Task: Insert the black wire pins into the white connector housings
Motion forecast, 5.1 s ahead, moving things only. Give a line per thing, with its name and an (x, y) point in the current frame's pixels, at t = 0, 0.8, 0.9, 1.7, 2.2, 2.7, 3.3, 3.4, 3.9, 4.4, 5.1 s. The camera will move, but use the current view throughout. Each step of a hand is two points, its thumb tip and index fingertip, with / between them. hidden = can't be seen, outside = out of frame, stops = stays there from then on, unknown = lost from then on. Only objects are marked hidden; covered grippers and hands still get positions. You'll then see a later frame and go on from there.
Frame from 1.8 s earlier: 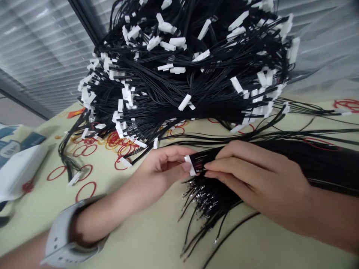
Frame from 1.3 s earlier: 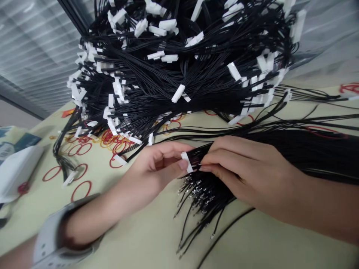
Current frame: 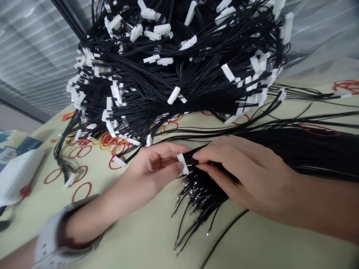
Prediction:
white connector housing with black wires: (183, 164) (183, 165) (184, 167) (185, 169) (187, 171) (189, 163) (180, 155) (179, 156) (178, 158) stops
black wire with metal pin: (197, 163) (199, 163) (198, 165) (200, 166) (199, 174) hidden hidden hidden hidden hidden hidden
left hand: (190, 161)/(200, 151) (192, 169)/(202, 151) (191, 171)/(201, 154) (190, 170)/(199, 160) (189, 173)/(201, 163) (186, 181)/(199, 147) (181, 153)/(180, 159) (180, 153)/(179, 161) (182, 157)/(183, 159) (182, 158)/(184, 157) (182, 162)/(183, 161)
right hand: (207, 167)/(195, 161) (207, 163)/(200, 167) (207, 165)/(199, 170) (209, 163)/(199, 166) (210, 168)/(203, 180) (209, 155)/(207, 162) (231, 188)/(223, 201) (232, 182)/(220, 195) (205, 160)/(215, 171) (206, 154)/(209, 165) (206, 158)/(209, 167)

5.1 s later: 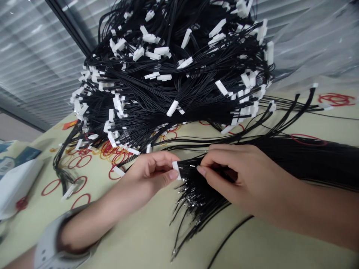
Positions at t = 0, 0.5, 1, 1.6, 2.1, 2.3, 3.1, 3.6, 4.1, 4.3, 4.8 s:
white connector housing with black wires: (177, 170) (177, 170) (181, 175) (180, 172) (183, 176) (183, 177) (185, 180) (185, 181) (187, 184) (188, 180) (185, 176)
black wire with metal pin: (200, 167) (199, 171) (198, 170) (195, 165) (194, 173) (194, 175) (193, 177) (194, 179) (193, 183) (193, 184) (194, 178)
left hand: (181, 172)/(183, 171) (181, 170)/(183, 168) (185, 175)/(189, 175) (187, 173)/(189, 172) (188, 178)/(191, 175) (189, 180)/(191, 173) (190, 182)/(192, 175) (191, 183)/(194, 175) (191, 187)/(199, 189) (189, 183)/(197, 185) (187, 179)/(193, 178)
right hand: (205, 168)/(208, 177) (207, 175)/(209, 184) (205, 170)/(203, 179) (202, 165)/(199, 174) (200, 169)/(196, 177) (200, 171)/(191, 163) (203, 174)/(191, 161) (199, 174)/(191, 158) unknown

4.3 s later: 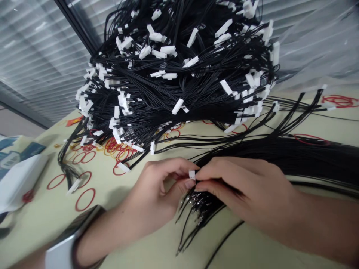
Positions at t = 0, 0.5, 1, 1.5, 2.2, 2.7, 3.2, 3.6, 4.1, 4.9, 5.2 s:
white connector housing with black wires: (192, 176) (190, 172) (189, 172) (191, 174) (186, 168) (185, 166) (184, 167) (184, 167) (185, 167) (188, 174) (190, 174)
black wire with metal pin: (198, 180) (199, 174) (202, 168) (200, 171) (199, 166) hidden hidden hidden hidden hidden hidden
left hand: (193, 179)/(202, 181) (192, 175)/(198, 174) (193, 175)/(200, 170) (196, 177)/(198, 175) (191, 169)/(196, 166) (190, 167)/(196, 164) (188, 167)/(192, 165) (188, 167)/(191, 164) (189, 167)/(192, 166) (192, 176)/(194, 170) (194, 176)/(198, 170)
right hand: (204, 182)/(201, 184) (204, 172)/(207, 174) (210, 168)/(208, 170) (209, 181)/(202, 179) (211, 170)/(200, 170) (212, 183)/(208, 183) (216, 182)/(218, 190) (212, 167)/(203, 169) (209, 165)/(207, 170) (207, 171)/(209, 177) (211, 168)/(210, 174)

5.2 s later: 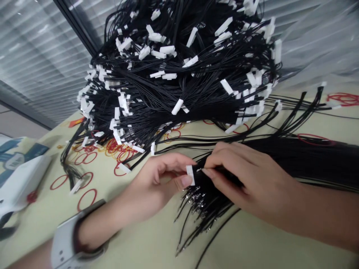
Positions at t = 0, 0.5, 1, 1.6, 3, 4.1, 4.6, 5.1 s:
white connector housing with black wires: (190, 175) (190, 173) (191, 176) (192, 175) (181, 162) (185, 167) stops
black wire with metal pin: (204, 168) (202, 172) (201, 176) (200, 177) hidden hidden hidden hidden
left hand: (195, 177)/(198, 171) (195, 174)/(197, 169) (195, 178)/(198, 169) (195, 177)/(201, 173) (184, 160)/(189, 158) (189, 167)/(197, 163) (193, 159)/(196, 156) (191, 170)/(198, 166)
right hand: (211, 169)/(210, 175) (215, 173)/(210, 178) (210, 178)/(209, 182) (210, 170)/(204, 177) (217, 183)/(220, 189) (206, 167)/(207, 178) stops

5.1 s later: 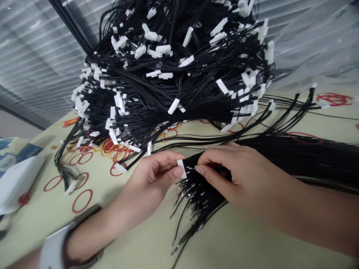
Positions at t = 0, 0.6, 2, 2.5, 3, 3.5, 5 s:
white connector housing with black wires: (182, 169) (183, 170) (186, 172) (189, 173) (186, 171) (188, 173) (184, 167)
black wire with metal pin: (197, 166) (196, 169) (195, 171) (196, 173) (195, 169) (195, 177) (197, 165)
left hand: (186, 169)/(194, 165) (188, 170)/(194, 164) (188, 175)/(202, 166) (190, 176)/(196, 171) (191, 172)/(197, 169) (192, 173)/(199, 173) (187, 166)/(195, 162)
right hand: (202, 165)/(203, 176) (202, 168)/(203, 179) (199, 169)/(201, 180) (203, 172)/(200, 181) (204, 169)/(196, 173) (204, 175)/(198, 183) (203, 164)/(205, 173)

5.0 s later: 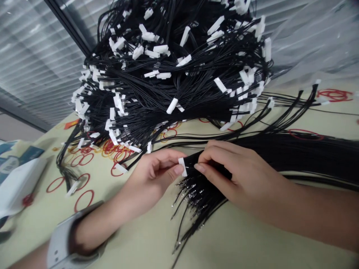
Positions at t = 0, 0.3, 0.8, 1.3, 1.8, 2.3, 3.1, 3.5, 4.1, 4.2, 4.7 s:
white connector housing with black wires: (183, 167) (187, 173) (180, 166) (178, 163) (176, 162) (177, 163) (180, 168) (182, 170) (183, 169) (183, 167) (184, 171)
left hand: (187, 165)/(194, 161) (191, 174)/(196, 168) (183, 165)/(186, 159) (182, 162)/(184, 157) (181, 161)/(184, 156) (182, 162)/(183, 157) (185, 168)/(188, 165) (186, 172)/(190, 164) (189, 167)/(192, 163) (189, 166)/(192, 161) (189, 170)/(192, 163)
right hand: (202, 163)/(205, 172) (201, 166)/(203, 173) (223, 191)/(218, 199) (201, 169)/(206, 175) (204, 163)/(213, 172) (204, 166)/(216, 177) (201, 165)/(208, 177) (199, 167)/(202, 178) (197, 169)/(201, 175) (196, 168)/(199, 175) (196, 171)/(201, 179)

